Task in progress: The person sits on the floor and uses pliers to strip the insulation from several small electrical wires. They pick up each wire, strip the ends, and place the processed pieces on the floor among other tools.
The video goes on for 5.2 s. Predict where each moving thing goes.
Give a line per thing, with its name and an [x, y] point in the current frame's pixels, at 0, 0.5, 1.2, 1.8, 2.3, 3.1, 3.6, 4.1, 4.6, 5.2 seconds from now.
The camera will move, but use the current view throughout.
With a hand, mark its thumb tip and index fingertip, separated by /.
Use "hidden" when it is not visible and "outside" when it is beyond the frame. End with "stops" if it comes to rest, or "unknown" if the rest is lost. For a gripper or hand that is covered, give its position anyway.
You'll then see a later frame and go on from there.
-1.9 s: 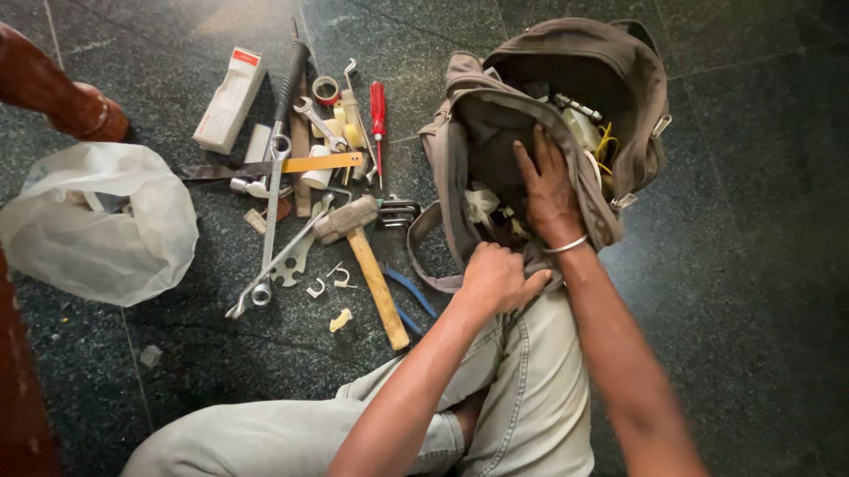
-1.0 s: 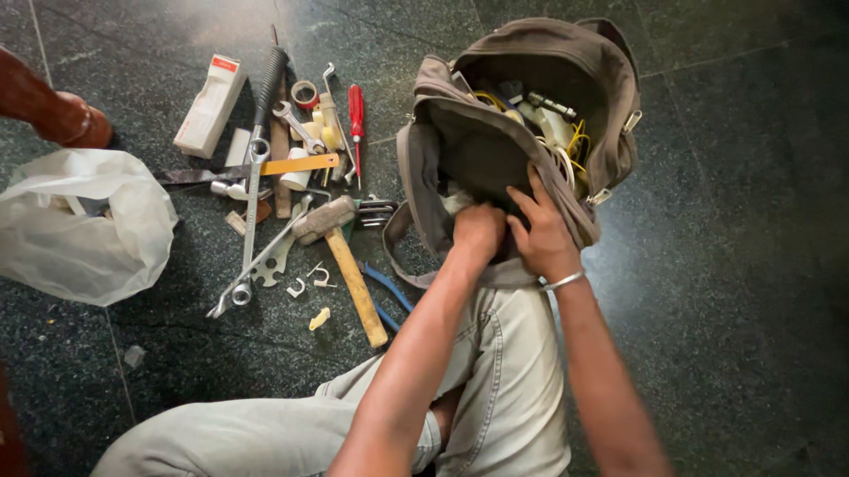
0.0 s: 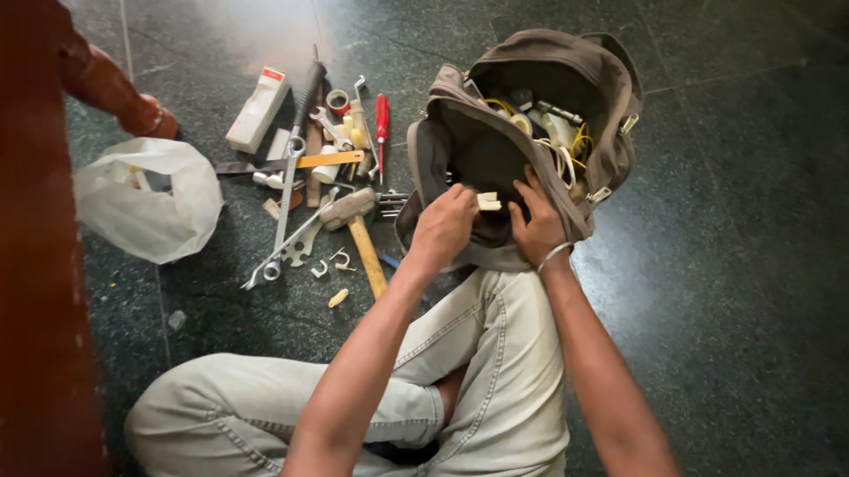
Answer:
cream plastic pipe clamp: [488, 201] [350, 260] [311, 286] [309, 292] stops
left hand: [475, 208]/[474, 205] [333, 258]/[335, 261] [296, 286]/[301, 280] [313, 283]/[308, 284] [478, 220]/[481, 219] [487, 239]/[490, 233] [498, 241]/[498, 234] [506, 239]/[508, 227] stops
right hand: [512, 207]/[516, 181] [505, 208]/[514, 185] [498, 208]/[503, 194] [519, 203]/[510, 184] [522, 206]/[512, 183] [513, 214]/[509, 192] [516, 201]/[512, 185] [517, 200]/[512, 184] [518, 203]/[512, 194] [520, 205]/[514, 193]

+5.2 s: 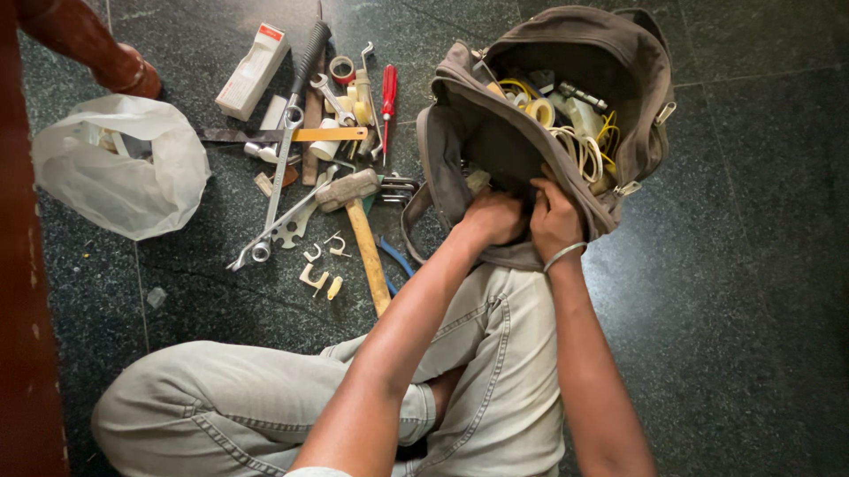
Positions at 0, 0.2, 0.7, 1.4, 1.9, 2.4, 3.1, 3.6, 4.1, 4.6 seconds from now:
small white cable clip: hidden hidden hidden [518, 194] [397, 238] [316, 280] stops
left hand: [519, 220]/[515, 215] [523, 221]/[513, 220] [516, 211]/[512, 208] [509, 190]/[507, 177] [385, 229]/[381, 222] [307, 253]/[311, 255] [503, 250]/[530, 215] [505, 271]/[516, 267] [501, 273]/[513, 261] [436, 252]/[450, 197]
right hand: [540, 193]/[534, 179] [540, 193]/[534, 179] [541, 193]/[533, 179] [541, 190]/[534, 175] [540, 192]/[532, 175] [543, 187]/[533, 173] [527, 208]/[544, 165] [534, 193]/[554, 157] [532, 190]/[551, 156] [498, 173]/[513, 148]

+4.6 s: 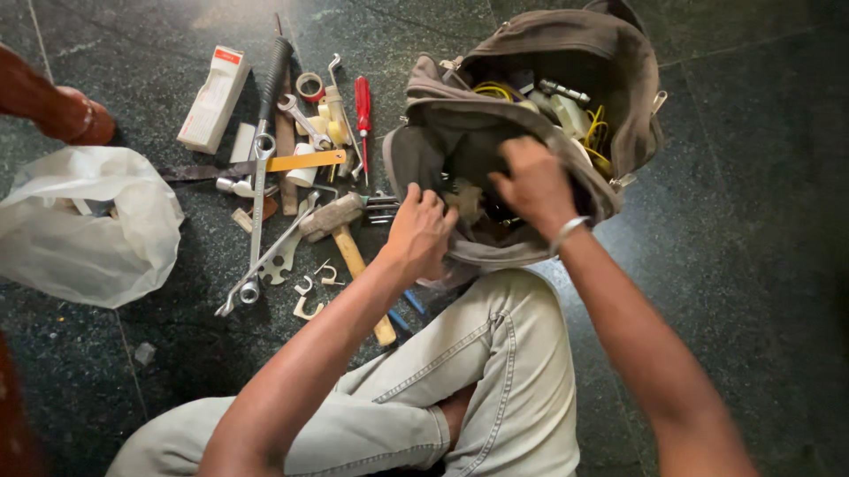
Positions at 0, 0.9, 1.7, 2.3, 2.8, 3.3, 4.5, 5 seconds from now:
brown canvas tool bag: [528, 139] [519, 139] [535, 115] [549, 88] [491, 111] stops
wooden-handled hammer: [350, 252] [350, 252] [350, 252] [350, 252] [350, 252] [350, 252] [327, 239] [328, 239]
cream plastic pipe clamp: [306, 310] [306, 310] [306, 310] [306, 310] [306, 310] [306, 310] [293, 283] [280, 262]
left hand: [435, 267]/[443, 208] [423, 222]/[419, 210] [481, 184]/[427, 157] [399, 169]/[367, 146] [236, 287]/[222, 270] [264, 291]/[246, 284] [270, 270]/[276, 265] [257, 258]/[254, 256]
right hand: [490, 179]/[503, 153] [467, 198]/[467, 170] [542, 175]/[570, 165] [498, 196]/[516, 160] [321, 305]/[328, 277] [320, 307]/[320, 283] [334, 291]/[344, 245] [335, 292]/[351, 251]

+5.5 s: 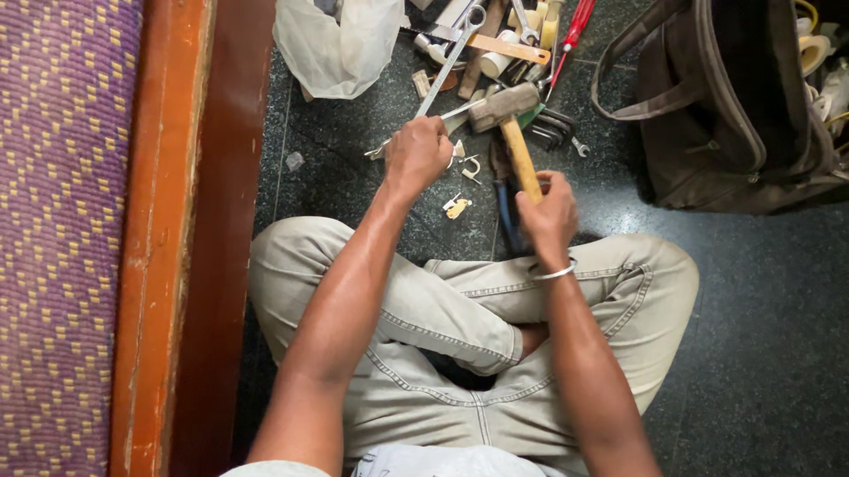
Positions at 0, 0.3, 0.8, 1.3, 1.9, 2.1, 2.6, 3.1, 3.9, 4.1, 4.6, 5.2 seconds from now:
wooden-handled hammer: [517, 146] [526, 130] [529, 140] stops
blue-handled pliers: [505, 192] [505, 192] [505, 192] [505, 192] [505, 192] [505, 192] [505, 192] [504, 180] [501, 182] [502, 168] [475, 180] [464, 185]
cream plastic pipe clamp: [456, 150] [455, 146] [455, 124] [442, 115] [440, 126] [450, 132] [445, 138] [446, 129] [407, 131] [408, 135] [420, 132] [427, 121]
left hand: [443, 138]/[443, 137] [443, 136]/[440, 135] [444, 122]/[441, 125] [431, 119]/[432, 119] [431, 129]/[434, 123] [442, 135]/[441, 131] [442, 137]/[434, 139] [438, 126]/[439, 125] [437, 124]/[431, 130] [436, 130]/[435, 133] [422, 105]/[425, 122] [429, 98]/[432, 112]
right hand: [520, 193]/[538, 177] [546, 174]/[561, 157] [491, 227]/[518, 209] [492, 219]/[513, 211] [456, 162]/[460, 150] [458, 157]/[460, 153] [450, 165]/[449, 156] [499, 224]/[520, 207] [497, 214]/[495, 210] [483, 211]/[484, 201] [482, 237]/[470, 207] [460, 230]/[459, 213]

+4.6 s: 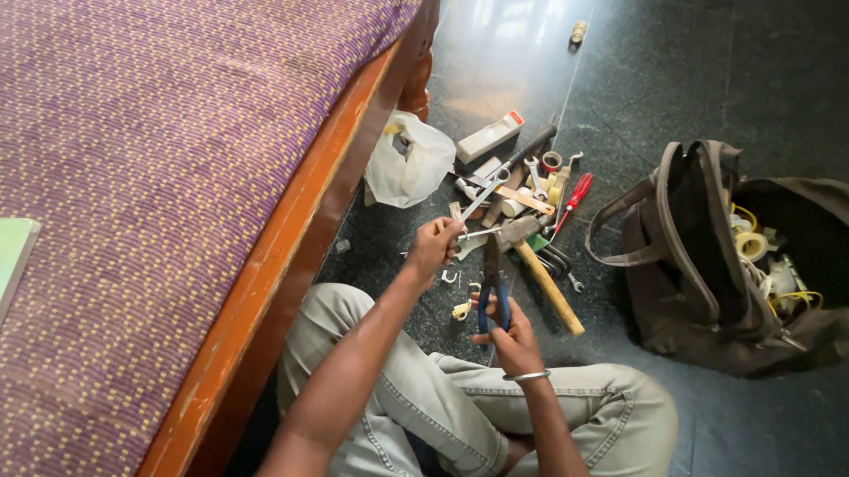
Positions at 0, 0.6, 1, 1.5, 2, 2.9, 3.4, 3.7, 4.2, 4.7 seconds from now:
blue-handled pliers: [492, 282] [485, 280] [489, 277] [494, 276] [494, 279] [480, 290] [475, 286] [476, 298] [489, 365] outside
cream plastic pipe clamp: [456, 238] [462, 234] [463, 235] [460, 230] [459, 232] [456, 236] [451, 232] [455, 227] [451, 239] [456, 268]
left hand: [460, 223]/[460, 235] [466, 219]/[466, 230] [471, 225]/[470, 234] [479, 232]/[479, 236] [483, 233]/[483, 241] [477, 231]/[481, 245] [472, 225]/[478, 239] [472, 221]/[481, 239] [477, 233]/[493, 254] [487, 259]/[502, 285]
right hand: [493, 330]/[486, 303] [475, 326]/[476, 311] [476, 326]/[478, 311] [488, 323]/[481, 306] [480, 312]/[485, 309] [472, 311]/[467, 313] [467, 309]/[465, 309] [473, 312]/[463, 314] [486, 344]/[495, 330] [492, 397]/[502, 384]

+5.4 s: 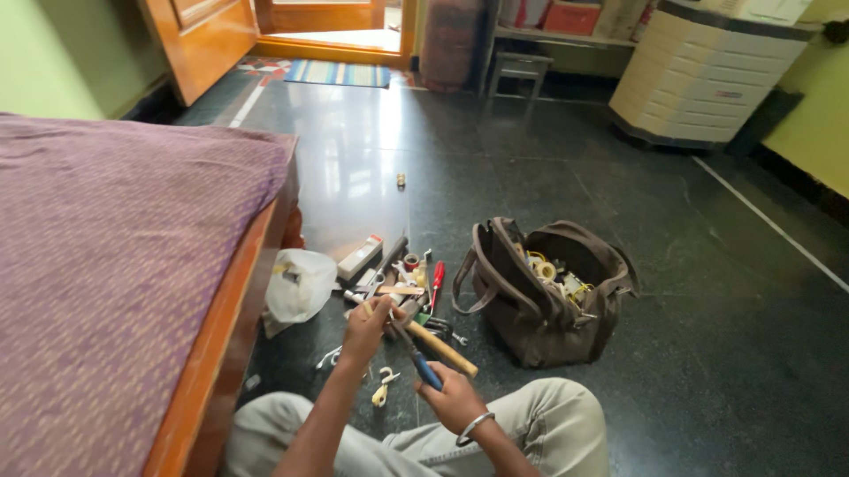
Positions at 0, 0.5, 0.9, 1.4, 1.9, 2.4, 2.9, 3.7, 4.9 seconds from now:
blue-handled pliers: [417, 358] [415, 340] [415, 339] [414, 342] [431, 329] [448, 327] [442, 326] [430, 332] [402, 345]
left hand: [387, 298]/[397, 311] [387, 302]/[393, 310] [387, 301]/[396, 310] [387, 305]/[393, 313] [388, 336]/[383, 340] [406, 435]/[412, 431] [391, 450]/[393, 443] [389, 377]/[388, 373] [370, 299]/[379, 303]
right hand: [415, 383]/[419, 374] [413, 362]/[418, 358] [414, 357]/[418, 353] [414, 360]/[418, 355] [426, 344]/[429, 341] [440, 341]/[440, 338] [435, 341]/[436, 338] [424, 351]/[423, 347] [400, 365]/[403, 358]

